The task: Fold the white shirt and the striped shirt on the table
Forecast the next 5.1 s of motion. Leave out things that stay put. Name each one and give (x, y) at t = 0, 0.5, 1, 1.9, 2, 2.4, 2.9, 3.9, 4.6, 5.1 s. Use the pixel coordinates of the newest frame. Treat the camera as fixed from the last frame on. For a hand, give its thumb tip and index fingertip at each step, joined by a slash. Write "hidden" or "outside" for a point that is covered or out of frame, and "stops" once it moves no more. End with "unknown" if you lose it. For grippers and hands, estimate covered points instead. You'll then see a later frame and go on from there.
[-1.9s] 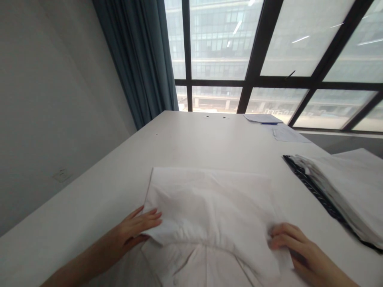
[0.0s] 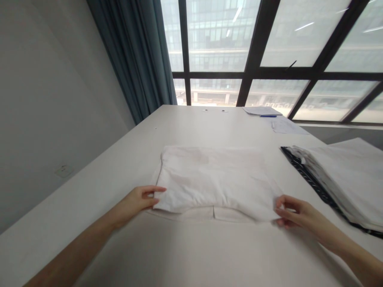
left hand: (162, 201)/(166, 192) (185, 214)/(192, 199) (184, 218)/(190, 207) (161, 191)/(164, 185) (161, 191)/(165, 185) (160, 193)/(166, 186) (182, 220)/(196, 207) (182, 224)/(197, 211) (202, 202)/(209, 189) (200, 222)/(218, 211)
right hand: (273, 207)/(278, 212) (253, 221)/(241, 209) (271, 206)/(253, 195) (264, 174)/(264, 165) (264, 174)/(264, 166) (264, 175)/(264, 166) (262, 165)/(263, 160) (241, 183)/(236, 170) (222, 199)/(214, 187) (228, 210)/(221, 187)

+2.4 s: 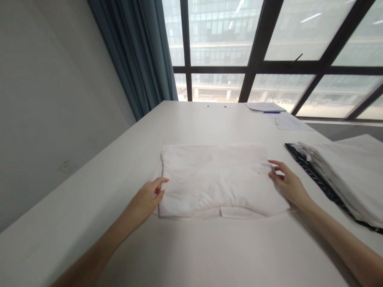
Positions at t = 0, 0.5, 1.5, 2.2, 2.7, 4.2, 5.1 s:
left hand: (163, 189)/(168, 182) (186, 217)/(199, 204) (186, 220)/(201, 207) (206, 198)/(212, 186) (204, 219)/(222, 208) (194, 164)/(193, 152) (213, 178)/(211, 162)
right hand: (268, 172)/(268, 163) (267, 162)/(267, 156) (245, 180)/(240, 167) (226, 196)/(217, 183) (232, 206)/(224, 184) (238, 160)/(237, 151) (225, 175)/(219, 164)

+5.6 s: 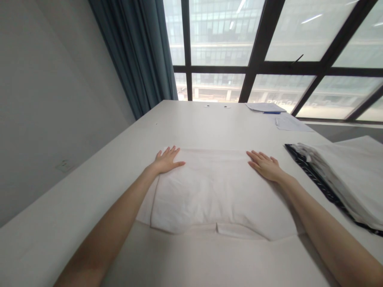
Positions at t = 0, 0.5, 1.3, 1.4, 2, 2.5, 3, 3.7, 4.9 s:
left hand: (183, 162)/(179, 149) (169, 152)/(168, 147) (167, 147)/(169, 140) (165, 146)/(168, 139) (163, 147)/(164, 137) (163, 148)/(164, 141) (164, 148)/(165, 140) (165, 147)/(165, 140) (198, 166)/(198, 155)
right hand: (250, 161)/(247, 154) (262, 154)/(268, 142) (271, 147)/(271, 145) (272, 147)/(272, 145) (270, 147)/(270, 146) (266, 150)/(266, 148) (266, 150)/(266, 148) (266, 150)/(267, 148) (235, 165)/(233, 156)

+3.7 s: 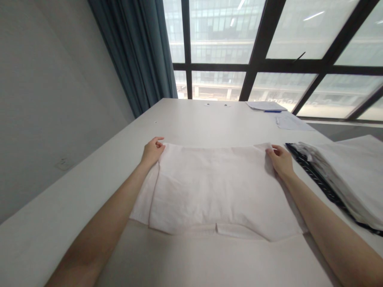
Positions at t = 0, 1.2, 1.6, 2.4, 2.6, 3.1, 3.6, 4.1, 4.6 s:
white shirt: (217, 189) (217, 189) (217, 189) (217, 189) (217, 189) (217, 189) (217, 190) (224, 194) (210, 187)
left hand: (164, 146)/(164, 139) (198, 165)/(197, 154) (181, 158)/(178, 147) (208, 206)/(211, 182) (200, 212)/(204, 184) (194, 235)/(208, 205) (193, 242)/(206, 201) (193, 180)/(195, 166) (208, 169)/(205, 155)
right hand: (267, 149)/(267, 147) (235, 164)/(233, 155) (244, 161)/(244, 152) (231, 193)/(226, 176) (244, 195)/(238, 177) (255, 192)/(250, 179) (264, 189)/(258, 176) (259, 222)/(250, 208) (227, 190)/(218, 188)

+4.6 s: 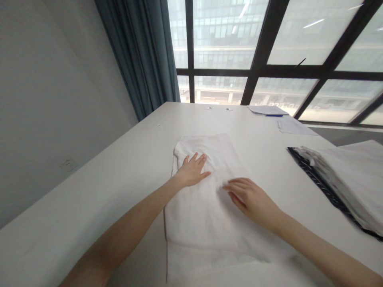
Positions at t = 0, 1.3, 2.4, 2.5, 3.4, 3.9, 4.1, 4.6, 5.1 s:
white shirt: (212, 190) (216, 191) (218, 198) (219, 200) (219, 189) (218, 182) (216, 185) (217, 187) (218, 198)
left hand: (210, 172)/(207, 158) (171, 283)/(194, 232) (175, 237)/(183, 233) (175, 230)/(179, 231) (192, 166)/(185, 174) (189, 154)/(182, 163) (189, 159)/(187, 159) (190, 160)/(191, 156) (188, 168)/(190, 164)
right hand: (230, 193)/(221, 191) (279, 228)/(259, 217) (281, 222)/(279, 232) unknown

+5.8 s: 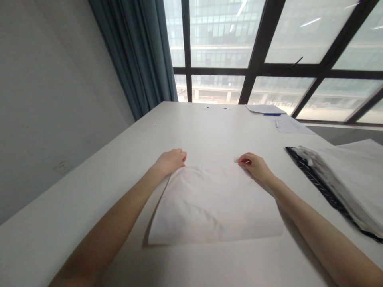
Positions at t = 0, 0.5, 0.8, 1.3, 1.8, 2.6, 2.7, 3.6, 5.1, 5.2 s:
white shirt: (213, 199) (215, 193) (202, 182) (206, 190) (211, 192) (219, 190) (219, 190) (215, 173) (214, 181) (212, 186)
left hand: (185, 164)/(184, 164) (211, 182)/(218, 173) (202, 170)/(204, 160) (198, 173)/(197, 172) (196, 170)/(201, 161) (194, 176)/(194, 162) (192, 173)/(193, 162) (176, 161)/(178, 156) (196, 174)/(199, 168) (200, 178)/(199, 168)
right hand: (239, 163)/(239, 164) (247, 153)/(243, 153) (227, 167)/(221, 168) (223, 176)/(218, 177) (223, 183)/(216, 182) (218, 222)/(210, 199) (214, 230)/(204, 205) (225, 215)/(215, 206) (220, 221)/(210, 206) (218, 228)/(205, 214)

